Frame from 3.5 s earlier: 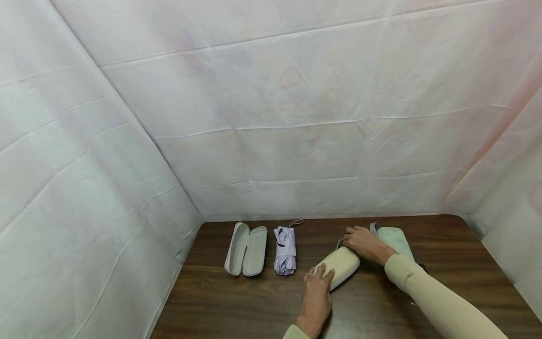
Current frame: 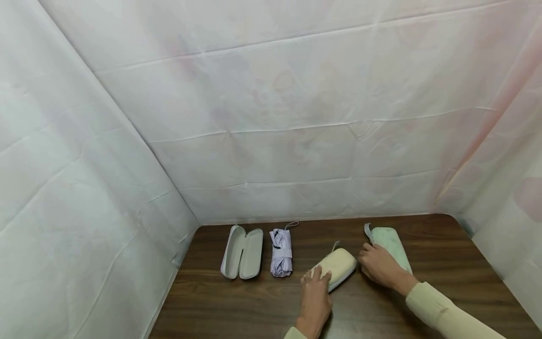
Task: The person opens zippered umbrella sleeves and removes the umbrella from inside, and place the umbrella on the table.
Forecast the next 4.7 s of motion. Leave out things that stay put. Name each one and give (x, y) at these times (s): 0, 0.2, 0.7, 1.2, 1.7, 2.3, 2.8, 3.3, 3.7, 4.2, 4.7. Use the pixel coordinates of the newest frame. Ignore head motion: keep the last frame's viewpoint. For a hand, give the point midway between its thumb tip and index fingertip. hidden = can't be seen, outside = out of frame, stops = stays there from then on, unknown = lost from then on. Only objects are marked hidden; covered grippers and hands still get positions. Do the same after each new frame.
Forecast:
right hand: (363, 266) (361, 262) (359, 260) (361, 264) (361, 266) (359, 268) (351, 279) (347, 286) (346, 285) (347, 282) (349, 281)

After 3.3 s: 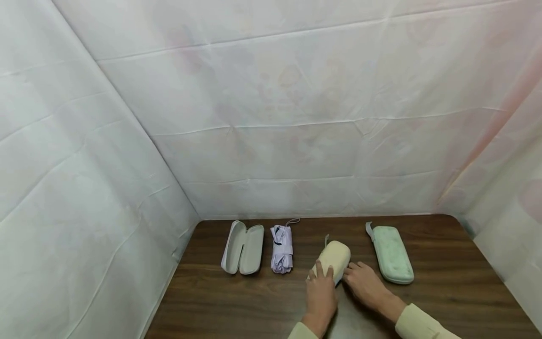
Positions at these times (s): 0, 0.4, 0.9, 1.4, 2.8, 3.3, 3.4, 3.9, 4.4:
right hand: (347, 284) (346, 283) (348, 280) (349, 279) (350, 290) (351, 294) (351, 296) (351, 297) (356, 297)

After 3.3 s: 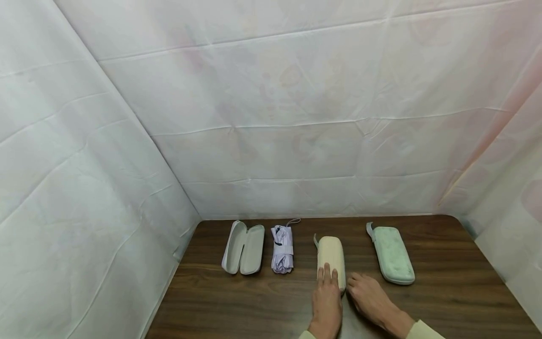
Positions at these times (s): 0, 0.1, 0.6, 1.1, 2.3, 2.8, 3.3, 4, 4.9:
cream zippered umbrella case: (331, 265) (331, 265) (332, 264) (333, 266) (337, 266) (336, 267) (337, 267) (336, 273) (336, 275)
left hand: (339, 283) (339, 284) (339, 282) (341, 283) (350, 283) (352, 282) (353, 282) (347, 278) (348, 279)
right hand: (351, 295) (352, 296) (351, 298) (357, 297) (365, 302) (364, 303) (364, 304) (376, 297) (375, 298)

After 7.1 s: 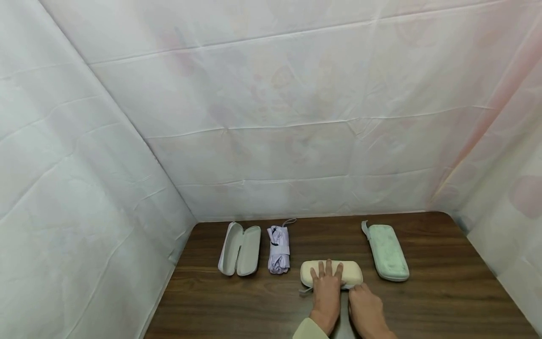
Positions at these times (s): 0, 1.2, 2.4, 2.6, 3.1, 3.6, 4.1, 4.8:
left hand: (344, 277) (331, 275) (331, 276) (331, 276) (331, 276) (331, 277) (330, 280) (325, 281)
right hand: (353, 304) (360, 290) (344, 297) (342, 299) (341, 299) (341, 298) (346, 271) (346, 282)

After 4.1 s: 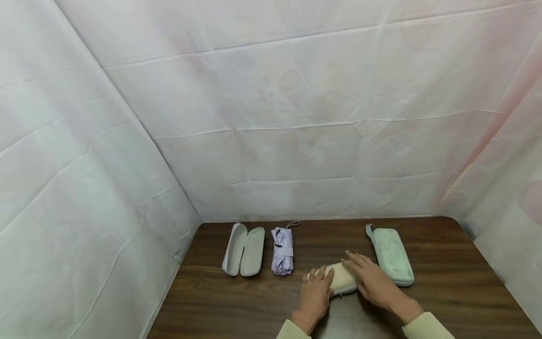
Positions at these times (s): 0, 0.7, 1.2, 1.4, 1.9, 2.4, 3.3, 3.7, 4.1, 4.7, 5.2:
left hand: (333, 283) (329, 283) (329, 281) (329, 278) (327, 279) (335, 276) (339, 276) (340, 276) (339, 278) (340, 281) (353, 303)
right hand: (349, 274) (350, 285) (348, 290) (348, 291) (350, 293) (348, 298) (341, 305) (338, 306) (335, 308) (343, 309) (354, 303)

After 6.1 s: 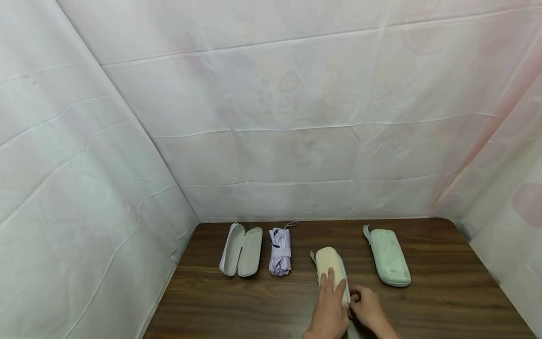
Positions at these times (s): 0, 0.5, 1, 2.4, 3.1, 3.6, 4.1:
cream zippered umbrella case: (333, 281) (332, 276) (329, 270) (324, 257) stops
left hand: (347, 297) (338, 286) (321, 276) (303, 269) stops
right hand: (350, 302) (351, 298) (353, 289) (349, 272) (330, 266) stops

